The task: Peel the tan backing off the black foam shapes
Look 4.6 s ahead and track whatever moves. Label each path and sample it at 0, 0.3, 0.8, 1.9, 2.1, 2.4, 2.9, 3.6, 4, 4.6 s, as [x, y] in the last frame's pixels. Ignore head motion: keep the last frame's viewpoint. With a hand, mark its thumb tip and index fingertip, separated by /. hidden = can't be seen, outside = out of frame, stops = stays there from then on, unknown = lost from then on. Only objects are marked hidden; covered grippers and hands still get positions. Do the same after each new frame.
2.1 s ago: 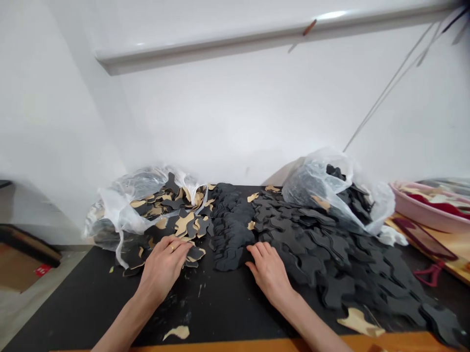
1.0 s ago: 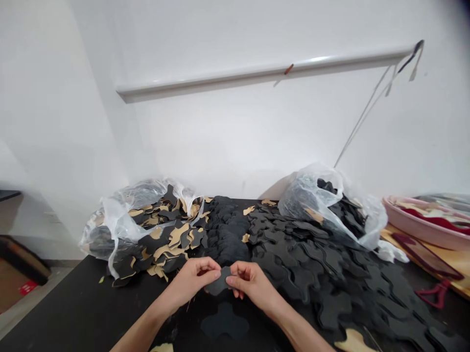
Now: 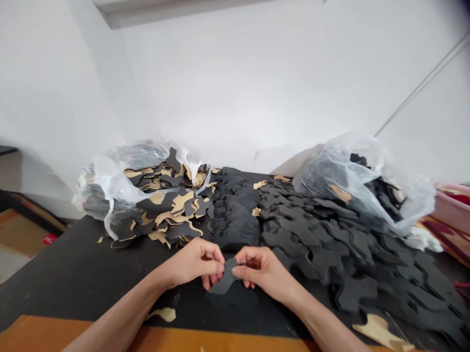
black adhesive foam shape: [225, 278] [225, 275] [227, 261] [229, 272] [231, 289] [231, 293] [232, 291] stops
tan backing paper: hidden hidden [228, 254] [232, 283] [233, 302] [231, 305] stops
left hand: [226, 271]/[221, 273] [224, 270]/[222, 270] [229, 254]/[222, 258] [220, 282]/[225, 269] [219, 300]/[228, 296] [219, 301]/[231, 298] [221, 305]/[233, 300] [220, 301]/[231, 297] stops
right hand: [230, 271]/[236, 270] [230, 269]/[234, 270] [239, 261]/[237, 264] [236, 275]/[244, 273] [237, 291]/[244, 289] [243, 306]/[239, 300] [247, 305]/[238, 297] stops

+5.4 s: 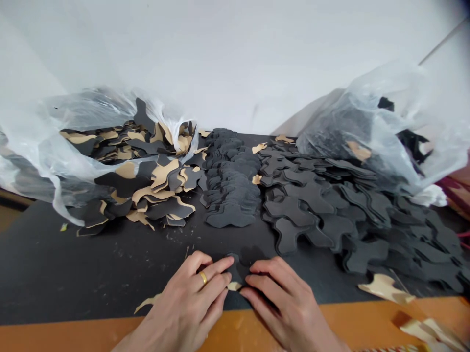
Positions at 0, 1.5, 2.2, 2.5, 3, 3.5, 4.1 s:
black adhesive foam shape: [236, 271] [236, 273] [224, 272] [231, 282] [234, 283] [229, 282] [236, 278]
tan backing paper: [234, 286] [234, 287] [221, 284] outside hidden hidden hidden
left hand: [223, 284]/[235, 281] [221, 279]/[236, 274] [216, 280]/[230, 275] [214, 281]/[232, 268] [217, 289]/[233, 270] [216, 295]/[228, 281] [219, 288]/[221, 297]
right hand: [253, 286]/[245, 284] [252, 291]/[243, 284] [242, 281]/[233, 292] outside [254, 294]/[243, 281] [254, 288]/[238, 281] [270, 299]/[251, 290]

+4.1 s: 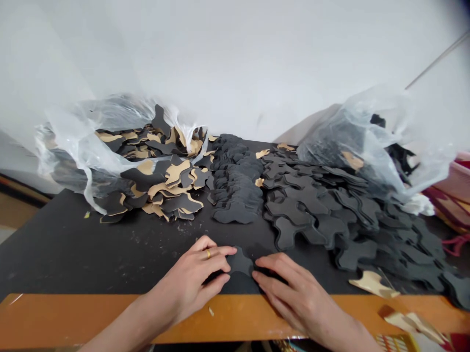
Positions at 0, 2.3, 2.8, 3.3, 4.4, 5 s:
black foam scrap with tan backing: [286, 147] [286, 126] [283, 136] [262, 142] [267, 158] [257, 252]
right hand: [270, 285]/[253, 277] [285, 132]/[287, 133] [284, 145]/[284, 156] [276, 152]/[274, 151] [273, 157]/[272, 164] [263, 255]/[265, 248]

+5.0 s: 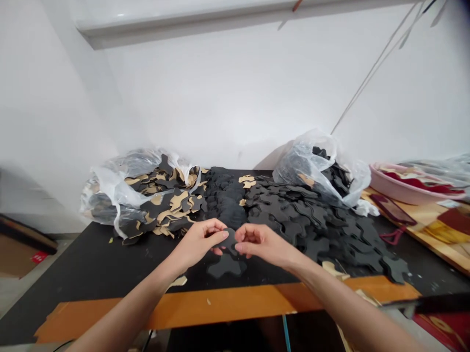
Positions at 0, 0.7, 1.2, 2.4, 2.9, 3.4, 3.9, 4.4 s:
black foam scrap with tan backing: [228, 241] [229, 245] [229, 243] [228, 248] [192, 245] [188, 245] stops
left hand: [230, 232]/[229, 235] [235, 249]/[235, 247] [235, 246]/[236, 250] [231, 247]/[233, 249] [201, 249]/[200, 248] [223, 264]/[229, 265] [229, 274]/[238, 272] [229, 274]/[238, 271]
right hand: [235, 245]/[238, 244] [240, 246]/[241, 253] [245, 247]/[241, 253] [237, 240]/[238, 248] [248, 244]/[250, 252] [242, 260]/[249, 260] [241, 264]/[241, 264] [247, 262]/[246, 262]

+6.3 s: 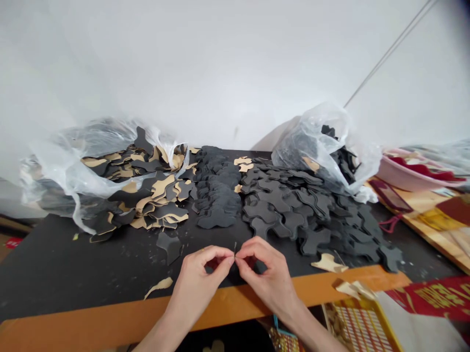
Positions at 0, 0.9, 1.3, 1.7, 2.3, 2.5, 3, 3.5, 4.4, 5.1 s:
black adhesive foam shape: hidden [216, 264] [230, 267] [231, 267] [231, 269] [231, 269] [231, 269] [231, 271] [231, 273] [235, 271]
left hand: [230, 258]/[234, 262] [183, 246]/[190, 238] [222, 262]/[230, 261] [222, 264]/[233, 263] [218, 267]/[235, 259] [218, 266]/[235, 259] [220, 268]/[235, 260] [219, 267]/[235, 259] [219, 268]/[236, 263] [227, 267]/[238, 263]
right hand: [241, 259]/[238, 265] [248, 264]/[244, 271] [247, 271]/[243, 281] [244, 272]/[241, 281] [242, 272]/[241, 284] [243, 273]/[241, 284] [241, 273]/[240, 283] [241, 274]/[238, 278] [244, 265]/[240, 273] [252, 271]/[245, 273]

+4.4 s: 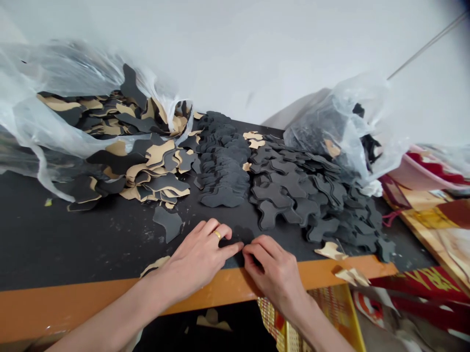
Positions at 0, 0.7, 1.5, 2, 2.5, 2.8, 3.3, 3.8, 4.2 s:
black adhesive foam shape: [235, 254] [240, 253] [225, 253] [222, 260] [221, 261] [219, 246] [217, 242] [216, 248] [214, 249]
left hand: [222, 248]/[240, 245] [232, 249]/[243, 245] [228, 248]/[234, 233] [231, 250]/[232, 236] [234, 243]/[232, 237] [230, 227]/[226, 226] [222, 221]/[220, 221] [218, 225]/[221, 227] [216, 226]/[219, 229]
right hand: [251, 249]/[245, 256] [258, 255]/[250, 256] [245, 248]/[245, 242] [243, 246]/[239, 230] [236, 243]/[233, 232] [233, 230]/[235, 227] [230, 224]/[231, 229] [231, 226]/[230, 231] [232, 226]/[230, 234]

